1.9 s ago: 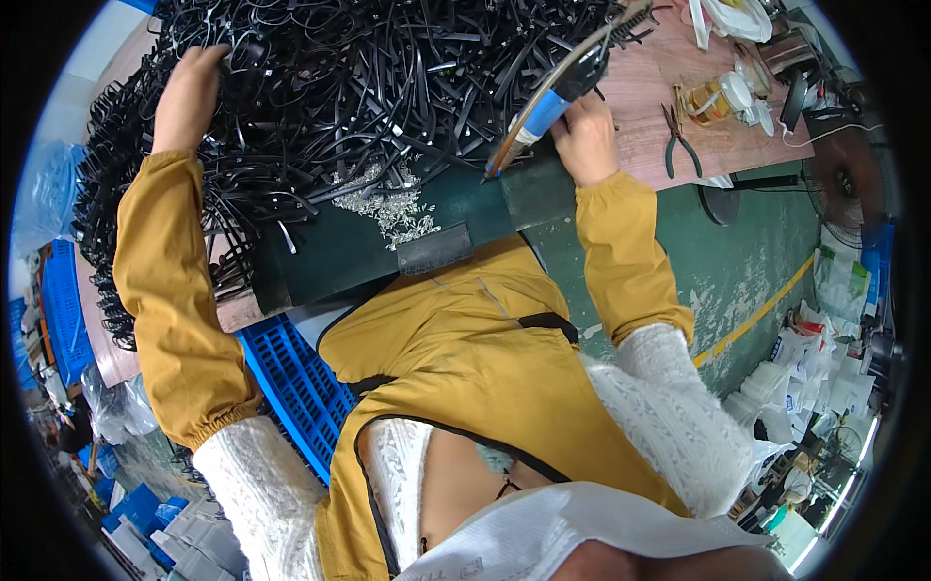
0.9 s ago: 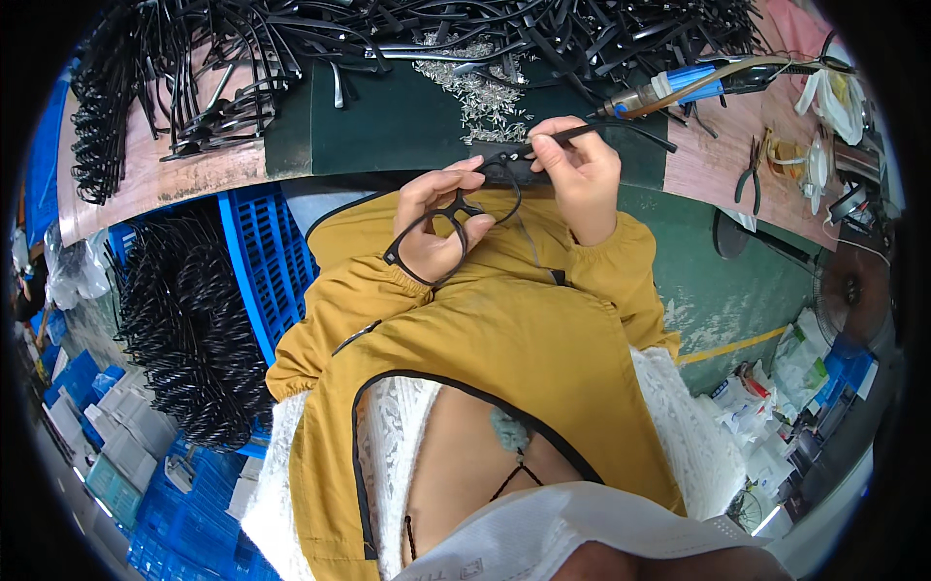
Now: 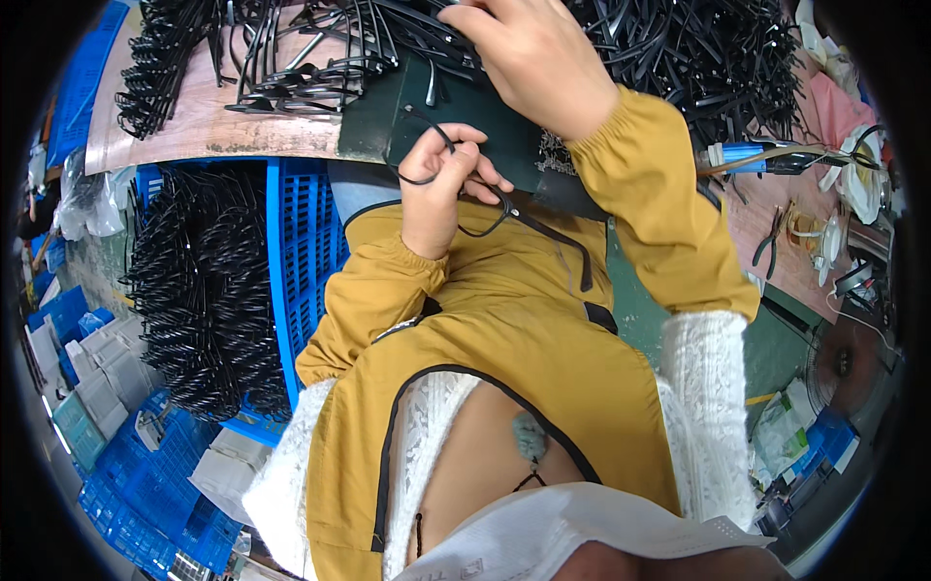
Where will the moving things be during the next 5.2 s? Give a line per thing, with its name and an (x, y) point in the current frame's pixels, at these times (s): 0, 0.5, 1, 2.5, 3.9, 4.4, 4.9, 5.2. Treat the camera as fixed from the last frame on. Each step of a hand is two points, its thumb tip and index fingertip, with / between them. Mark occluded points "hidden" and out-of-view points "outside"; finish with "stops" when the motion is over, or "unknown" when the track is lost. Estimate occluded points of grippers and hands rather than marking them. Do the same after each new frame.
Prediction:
blue and black electric screwdriver: (745, 157) (745, 157) (745, 157) (745, 157) (722, 158) (721, 156) (702, 204) (702, 195)
black eyeglass frame: (452, 180) (453, 176) (456, 176) (531, 261) (542, 276) stops
black eyeglass temple arm: (561, 240) (567, 241) (571, 241) (549, 350) (444, 278) stops
black eyeglass temple arm: hidden hidden hidden (617, 169) (545, 149) stops
left hand: (467, 141)/(481, 137) (473, 145)/(485, 141) (473, 143)/(485, 139) (563, 223)/(587, 234) (577, 226)/(589, 234) (578, 221)/(589, 225) (575, 218)/(590, 224) (577, 219)/(589, 232)
right hand: (488, 32)/(473, 15) outside outside (583, 176)/(588, 170) (741, 148)/(723, 124) (750, 139)/(726, 123) (695, 185)/(693, 170) (702, 172)/(693, 163)

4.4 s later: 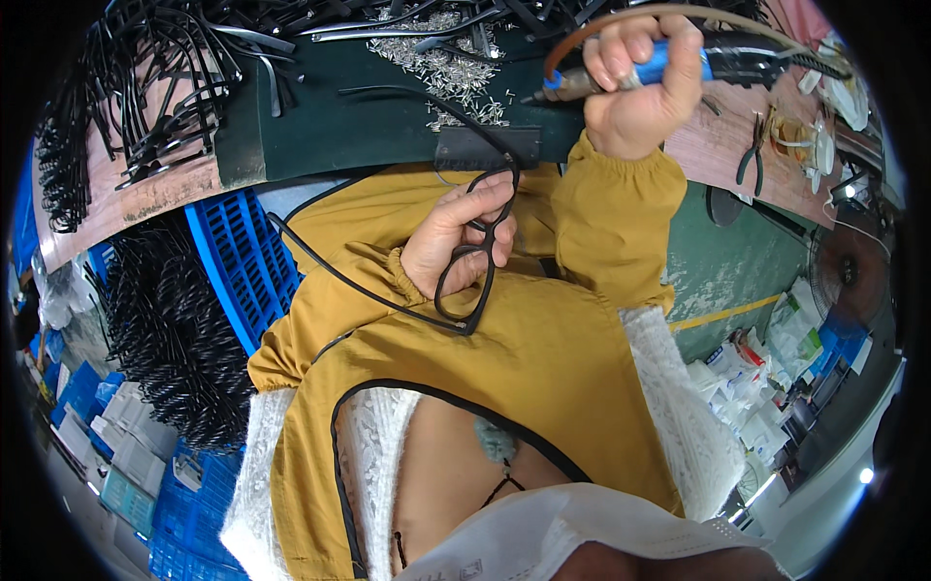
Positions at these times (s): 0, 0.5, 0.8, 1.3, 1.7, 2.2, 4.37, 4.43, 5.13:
blue and black electric screwdriver: (672, 64) (635, 134) (643, 126) (671, 69) (620, 92) (610, 82) (685, 60) (688, 59) (702, 69)
black eyeglass frame: (479, 247) (477, 246) (481, 245) (414, 175) (447, 237) (436, 225) (130, 199) (110, 201) (110, 201)
black eyeglass temple arm: (361, 289) (356, 287) (360, 282) (461, 274) (497, 362) (489, 341) hidden hidden hidden
black eyeglass temple arm: (441, 105) (433, 103) (436, 100) (560, 213) (555, 222) (551, 224) hidden hidden hidden
left hand: (502, 179)/(520, 178) (498, 177)/(521, 177) (502, 176)/(523, 186) (469, 175)/(466, 143) (476, 216)/(485, 205) (474, 206)/(478, 193) (140, 189)/(121, 191) (123, 185)/(94, 193) (130, 118)/(130, 129)
right hand: (708, 37)/(670, 20) (633, 114)/(629, 90) (643, 90)/(629, 80) (680, 45)/(646, 43) (615, 35)/(600, 31) outside (680, 23)/(676, 14) (677, 25)/(678, 15) (646, 20)/(659, 3)

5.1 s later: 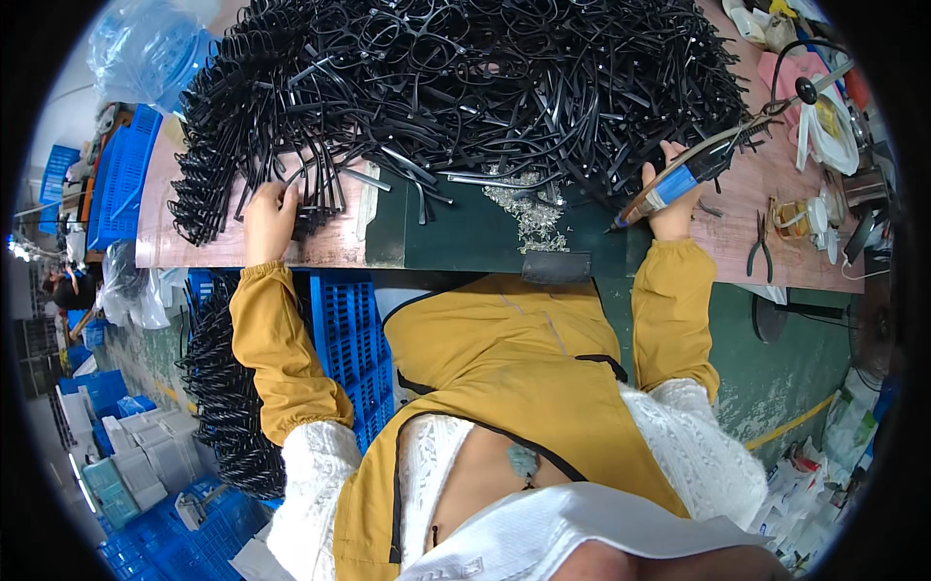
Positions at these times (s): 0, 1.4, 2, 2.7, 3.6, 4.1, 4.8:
black eyeglass frame: hidden (579, 301) (497, 279) (514, 317) (382, 232) (458, 278) (524, 325)
black eyeglass temple arm: hidden (661, 224) (601, 250) (609, 245) (387, 222) (476, 279) (538, 317)
black eyeglass temple arm: hidden hidden hidden hidden hidden (589, 274) (582, 234)
left hand: (292, 183)/(287, 192) (569, 316)/(586, 302) (517, 260)/(499, 233) (547, 320)/(517, 293) (340, 198)/(377, 215) (445, 229)/(482, 263) (536, 296)/(564, 290)
right hand: (663, 159)/(671, 141) (633, 236)/(611, 228) (581, 248)/(577, 243) (568, 249)/(566, 243) (477, 170)/(470, 163) (582, 246)/(571, 217) (553, 248)/(554, 241)

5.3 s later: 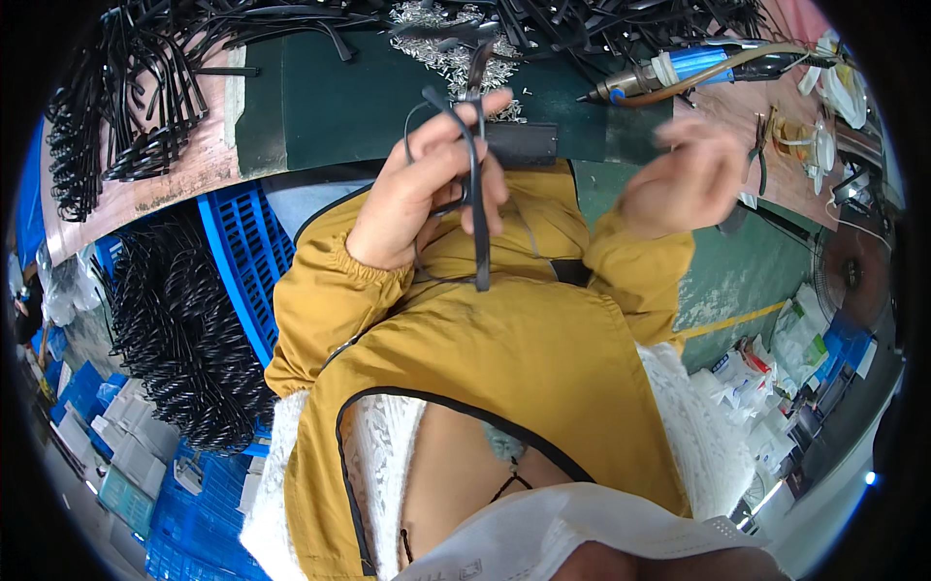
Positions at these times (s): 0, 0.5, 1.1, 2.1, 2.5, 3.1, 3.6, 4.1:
blue and black electric screwdriver: (701, 65) (659, 36) (678, 138) (672, 45) (652, 76) (675, 108) stops
black eyeglass frame: (454, 196) (445, 200) (498, 240) (437, 162) (475, 210) (472, 225) (457, 223) (451, 216)
black eyeglass temple arm: (476, 182) (457, 204) (484, 242) (456, 169) (541, 309) (530, 336) (513, 345) (500, 349)
black eyeglass temple arm: (477, 61) (343, 90) (423, 109) (339, 23) (578, 212) (541, 187) (550, 172) (554, 165)
left hand: (480, 147)/(507, 116) (446, 158)/(483, 152) (512, 181)/(521, 180) (441, 152)/(472, 109) (501, 190)/(506, 172) (487, 204)/(507, 170) (492, 205)/(502, 167) (497, 202)/(502, 178)
right hand: (698, 129)/(696, 107) (711, 3)/outside (695, 133)/(675, 80) outside (660, 27)/(635, 24) (601, 170)/(595, 149) (550, 182)/(548, 189) (550, 177)/(556, 188)

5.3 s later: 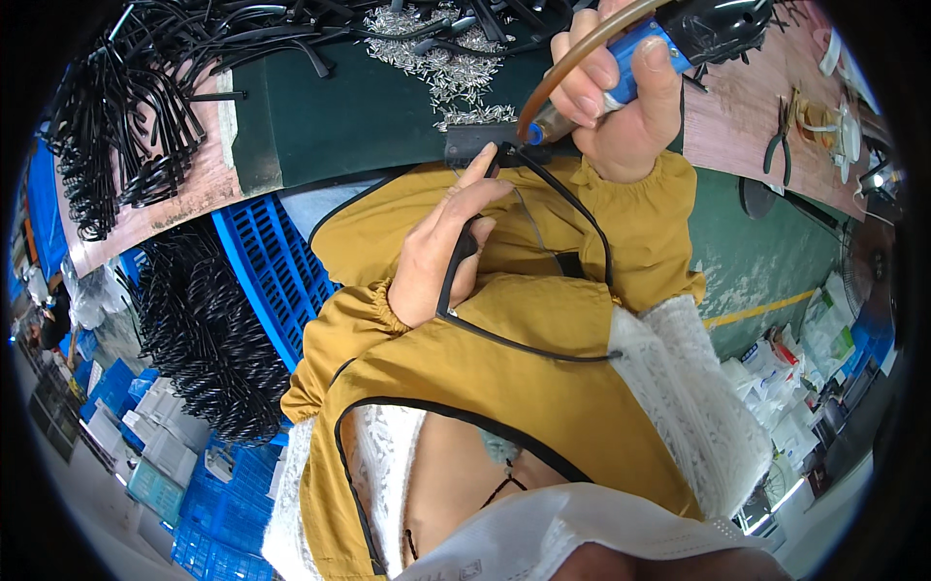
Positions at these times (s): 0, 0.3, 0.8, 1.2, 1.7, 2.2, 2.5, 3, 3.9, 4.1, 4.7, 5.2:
blue and black electric screwdriver: (643, 61) (612, 42) (660, 74) (695, 56) (696, 40) (692, 34) (726, 71) stops
black eyeglass frame: (464, 237) (461, 239) (473, 230) (225, 165) (202, 137) hidden hidden hidden hidden (212, 144) stops
black eyeglass frame: hidden hidden hidden hidden hidden hidden hidden hidden (221, 101) (343, 139) (440, 220) (375, 190)
black eyeglass temple arm: (527, 347) (523, 351) (542, 325) hidden hidden hidden hidden hidden hidden hidden hidden hidden
black eyeglass temple arm: hidden hidden hidden hidden hidden hidden hidden hidden (807, 119) (718, 187) (580, 96) (512, 142)
left hand: (478, 222)/(502, 186) (476, 221)/(499, 190) (476, 219)/(497, 186) (230, 141)/(231, 130) (138, 164)/(146, 148) (255, 112)/(260, 120) (220, 89)/(223, 99) outside (219, 85)/(275, 76) (320, 115)/(353, 110) (487, 216)/(427, 173) (405, 162)/(369, 131)
right hand: (654, 31)/outside (595, 8)/(573, 3) (670, 54)/(626, 51) (719, 21)/(694, 10) (699, 15)/(679, 2) (729, 33)/outside (677, 3)/outside (749, 51)/(755, 49) (830, 143)/(821, 123) (768, 206)/(749, 187) (520, 102)/(512, 98) (490, 145)/(467, 113)

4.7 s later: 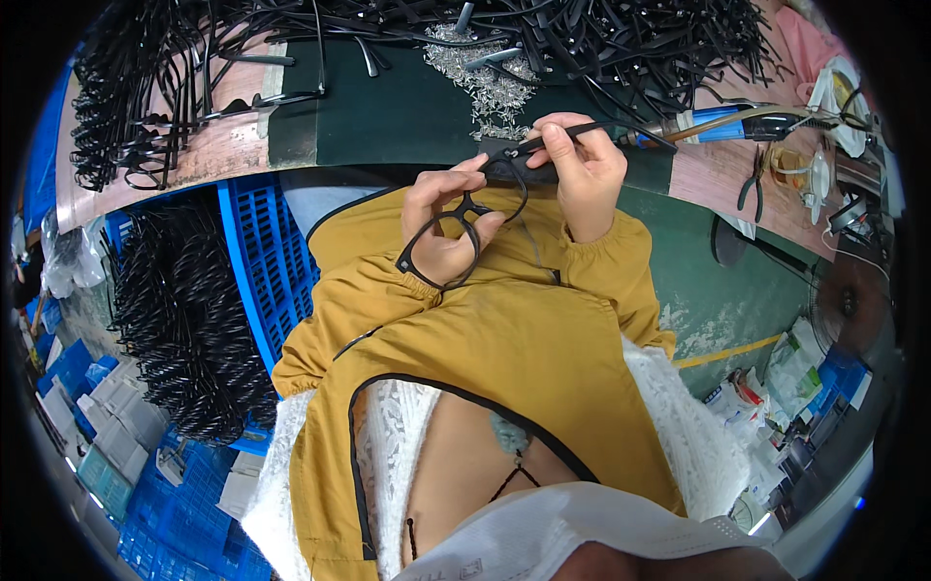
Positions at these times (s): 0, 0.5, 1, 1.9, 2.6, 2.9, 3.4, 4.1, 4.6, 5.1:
blue and black electric screwdriver: (719, 123) (719, 123) (719, 123) (719, 123) (719, 123) (719, 123) (706, 108) (688, 95) (690, 108) (651, 148)
black eyeglass frame: (463, 218) (413, 179) (390, 172) (385, 170) (477, 232) (479, 232) (464, 198) (484, 205) (496, 235) (503, 247)
black eyeglass temple arm: (596, 126) (540, 156) (395, 146) (404, 148) (500, 230) (503, 231) (478, 196) (491, 206) (503, 238) (486, 246)
black eyeglass temple arm: hidden hidden hidden (599, 177) (565, 118) (549, 113) (410, 63) (387, 114) (432, 121) (439, 130)
left hand: (503, 221)/(461, 173) (447, 158)/(417, 125) (360, 129)/(410, 126) (372, 119)/(438, 131) (504, 204)/(536, 195) (505, 201)/(540, 196) (484, 144)/(510, 127) (492, 148)/(511, 112) (505, 191)/(524, 187) (521, 197)/(531, 191)
right hand: (547, 125)/(539, 121) (519, 156)/(505, 126) (435, 40)/(437, 32) (585, 196)/(582, 123) (530, 146)/(532, 137) (527, 151)/(526, 137) (736, 85)/(709, 54) (737, 72)/(700, 35) (736, 114)/(689, 73) (711, 173)/(644, 100)

